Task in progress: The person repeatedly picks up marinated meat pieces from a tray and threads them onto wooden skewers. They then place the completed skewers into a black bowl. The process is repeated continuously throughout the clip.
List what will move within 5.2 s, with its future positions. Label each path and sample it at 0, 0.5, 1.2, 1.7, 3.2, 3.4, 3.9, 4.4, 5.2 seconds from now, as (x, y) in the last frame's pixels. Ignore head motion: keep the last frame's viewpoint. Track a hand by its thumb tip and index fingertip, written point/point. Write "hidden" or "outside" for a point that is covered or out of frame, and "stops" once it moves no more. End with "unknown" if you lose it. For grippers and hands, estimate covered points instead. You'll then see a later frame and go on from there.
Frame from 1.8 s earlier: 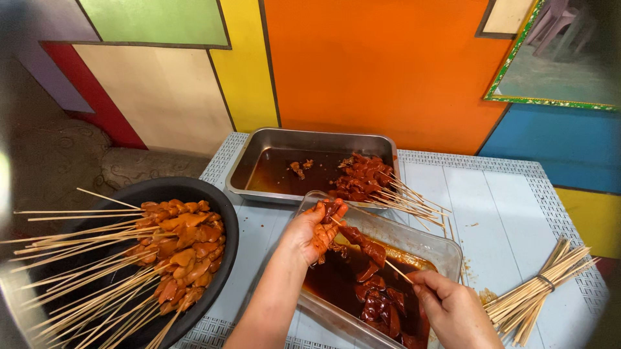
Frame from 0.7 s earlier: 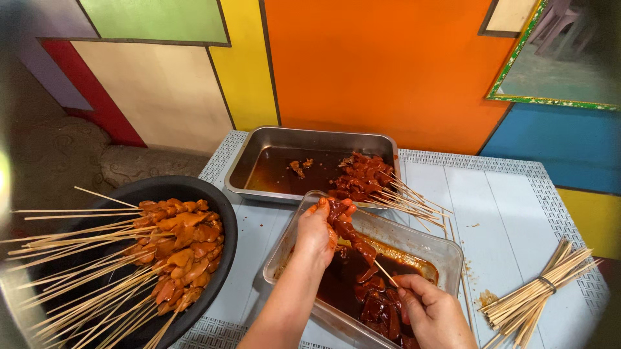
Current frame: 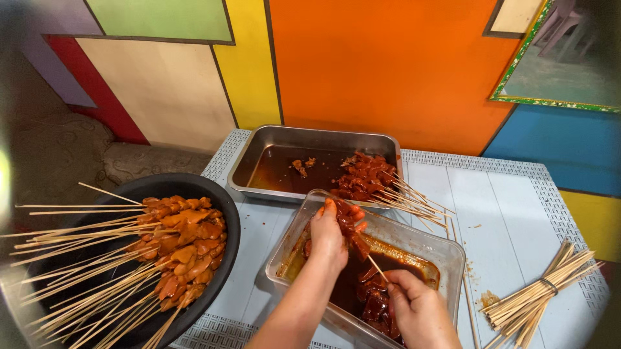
wooden skewer with marinated meat: (363, 248) (356, 255) (355, 249) (372, 219) hidden hidden hidden hidden hidden
wooden skewer: (467, 286) (467, 286) (467, 286) (467, 286) (467, 286) (467, 286) (467, 286) (467, 286) (484, 264)
marinated meat piece: (343, 212) (337, 209) (333, 209) (339, 189) hidden hidden hidden hidden hidden
left hand: (328, 202)/(344, 204) (324, 205)/(335, 209) (321, 206)/(333, 209) (336, 200)/(340, 203) (365, 303)/(378, 285) (351, 309)/(368, 274) (360, 302)/(363, 291) (370, 296)/(375, 284) (349, 241)/(356, 236)
right hand: (388, 285)/(385, 278) (380, 291)/(376, 272) (385, 290)/(380, 270) (410, 257)/(403, 240) (463, 267)/(463, 256) (462, 266)/(464, 253) (466, 265)/(468, 254) (468, 268)/(471, 258) (473, 265)/(483, 253)

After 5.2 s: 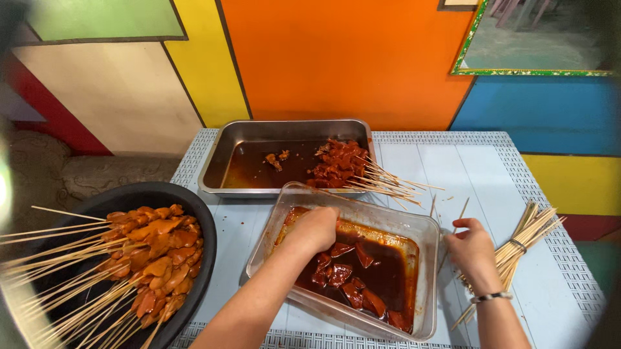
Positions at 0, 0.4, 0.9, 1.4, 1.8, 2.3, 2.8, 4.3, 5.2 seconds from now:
wooden skewer: (452, 235) (455, 230) (460, 221) (376, 205) (355, 213) (350, 232) (345, 230) (352, 237) (381, 216)
marinated meat piece: hidden hidden hidden hidden (327, 212) (315, 198) (315, 194) (316, 194) (379, 214)
left hand: (326, 229)/(333, 223) (325, 237)/(335, 228) (353, 306)/(384, 287) (358, 285)/(362, 282) (322, 201)/(334, 202) (302, 192)/(314, 187) (302, 191)/(308, 183) (305, 186)/(302, 175) (333, 250)/(342, 242)
right hand: (447, 236)/(456, 224) (449, 242)/(457, 228) (460, 227)/(480, 213) (394, 239)/(384, 200) (376, 244)/(365, 217) (387, 269)/(374, 244) (383, 268)/(370, 243) (378, 264)/(372, 247) (416, 254)/(409, 243)

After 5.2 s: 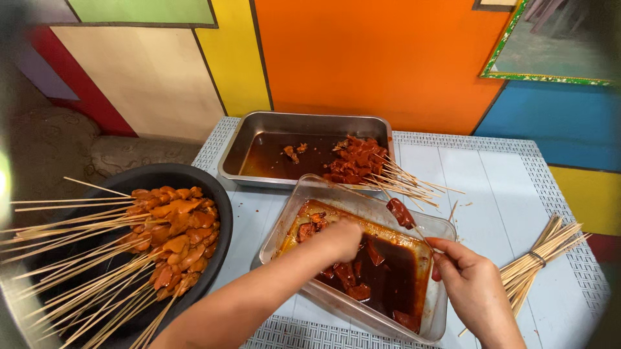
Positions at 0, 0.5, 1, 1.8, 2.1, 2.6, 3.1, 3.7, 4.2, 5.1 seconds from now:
wooden skewer: (403, 215) (392, 221) (382, 233) (375, 239) (376, 237) (375, 234) (372, 233) (369, 232) (372, 238) (400, 230)
marinated meat piece: (400, 213) (390, 218) (377, 227) (369, 234) (370, 233) (369, 229) (366, 227) (364, 227) (373, 244) (408, 240)
marinated meat piece: hidden hidden (338, 200) (333, 194) (331, 192) (334, 193) (338, 194) (346, 198) (359, 217) (393, 220)
left hand: (348, 245)/(357, 238) (354, 253)/(355, 247) (332, 192)/(343, 190) (323, 186)/(333, 185) (317, 188)/(327, 184) (324, 187)/(334, 184) (326, 187)/(338, 184) (335, 191)/(346, 188) (341, 195)/(351, 195) (383, 261)/(390, 257)
right hand: (436, 256)/(428, 245) (427, 259)/(422, 249) (417, 268)/(411, 255) (411, 272)/(406, 260) (412, 272)/(406, 260) (412, 268)/(404, 257) (409, 270)/(403, 256) (403, 268)/(398, 254) (391, 259)/(388, 249) (435, 269)/(430, 256)

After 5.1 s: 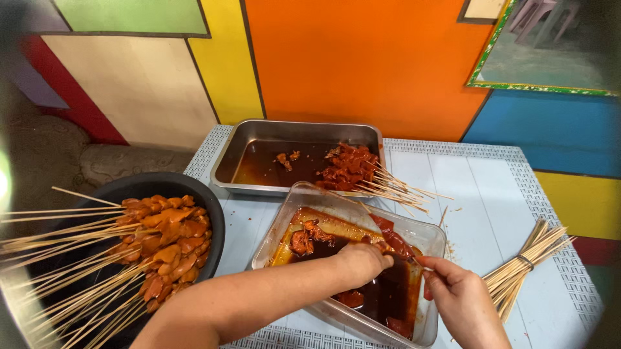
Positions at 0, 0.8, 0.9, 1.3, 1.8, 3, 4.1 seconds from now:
wooden skewer: (392, 236) (390, 234) (388, 233) (367, 252) (366, 250) (365, 248) (361, 243)
marinated meat piece: (400, 245) (396, 243) (396, 243) (376, 260) (375, 257) (375, 256) (366, 248)
marinated meat piece: (384, 226) (380, 225) (380, 223) (354, 242) (354, 238) stops
marinated meat piece: hidden (358, 248) (348, 233) (323, 208) (319, 200) (325, 201) (343, 216)
left hand: (376, 266)/(382, 262) (363, 235)/(366, 232) (354, 221)/(360, 217) (312, 197)/(322, 193) (304, 191)/(314, 187) (314, 194)/(323, 188) (329, 198)/(340, 196)
right hand: (426, 274)/(421, 261) (424, 273)/(418, 261) (424, 272)/(417, 260) (402, 282)/(397, 269) (402, 279)/(398, 267) (400, 278)/(396, 262) (386, 275)/(382, 261)

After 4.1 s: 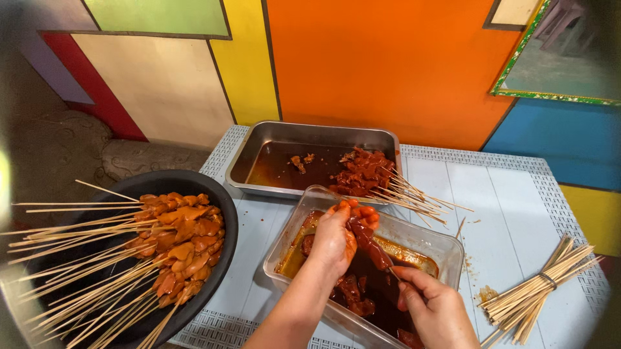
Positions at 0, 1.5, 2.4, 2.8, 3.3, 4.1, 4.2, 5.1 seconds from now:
wooden skewer: (461, 228) (461, 228) (476, 247) (470, 254) (481, 211) (366, 199) (365, 200) (378, 238)
left hand: (343, 205)/(355, 203) (358, 331)/(381, 312) (342, 255)/(349, 245) (352, 319)/(374, 271) (355, 291)/(367, 286) (357, 265)/(359, 262) (353, 257)/(356, 246) (331, 199)/(343, 195)
right hand: (400, 286)/(396, 271) (456, 260)/(465, 254) (480, 255)/(496, 242) (473, 248)/(485, 231) (475, 236)/(486, 205) (385, 239)/(375, 217) (385, 240)/(376, 220) (415, 273)/(402, 248)

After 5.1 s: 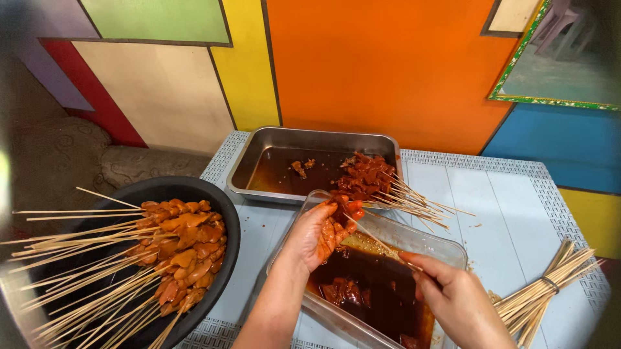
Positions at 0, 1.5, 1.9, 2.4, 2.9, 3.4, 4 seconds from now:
marinated meat piece: (346, 207) (345, 208) (349, 209) (346, 201) (346, 220) (339, 221) (340, 212)
left hand: (333, 204)/(345, 199) (339, 199)/(349, 200) (341, 199)/(353, 200) (344, 205)/(341, 186) (354, 230)/(353, 215) (335, 212)/(340, 205) (326, 204)/(335, 203)
right hand: (418, 277)/(405, 252) (412, 276)/(402, 257) (410, 275)/(399, 258) (419, 271)/(407, 255) (414, 274)/(402, 257) (419, 276)/(411, 263) (411, 279)/(404, 263)

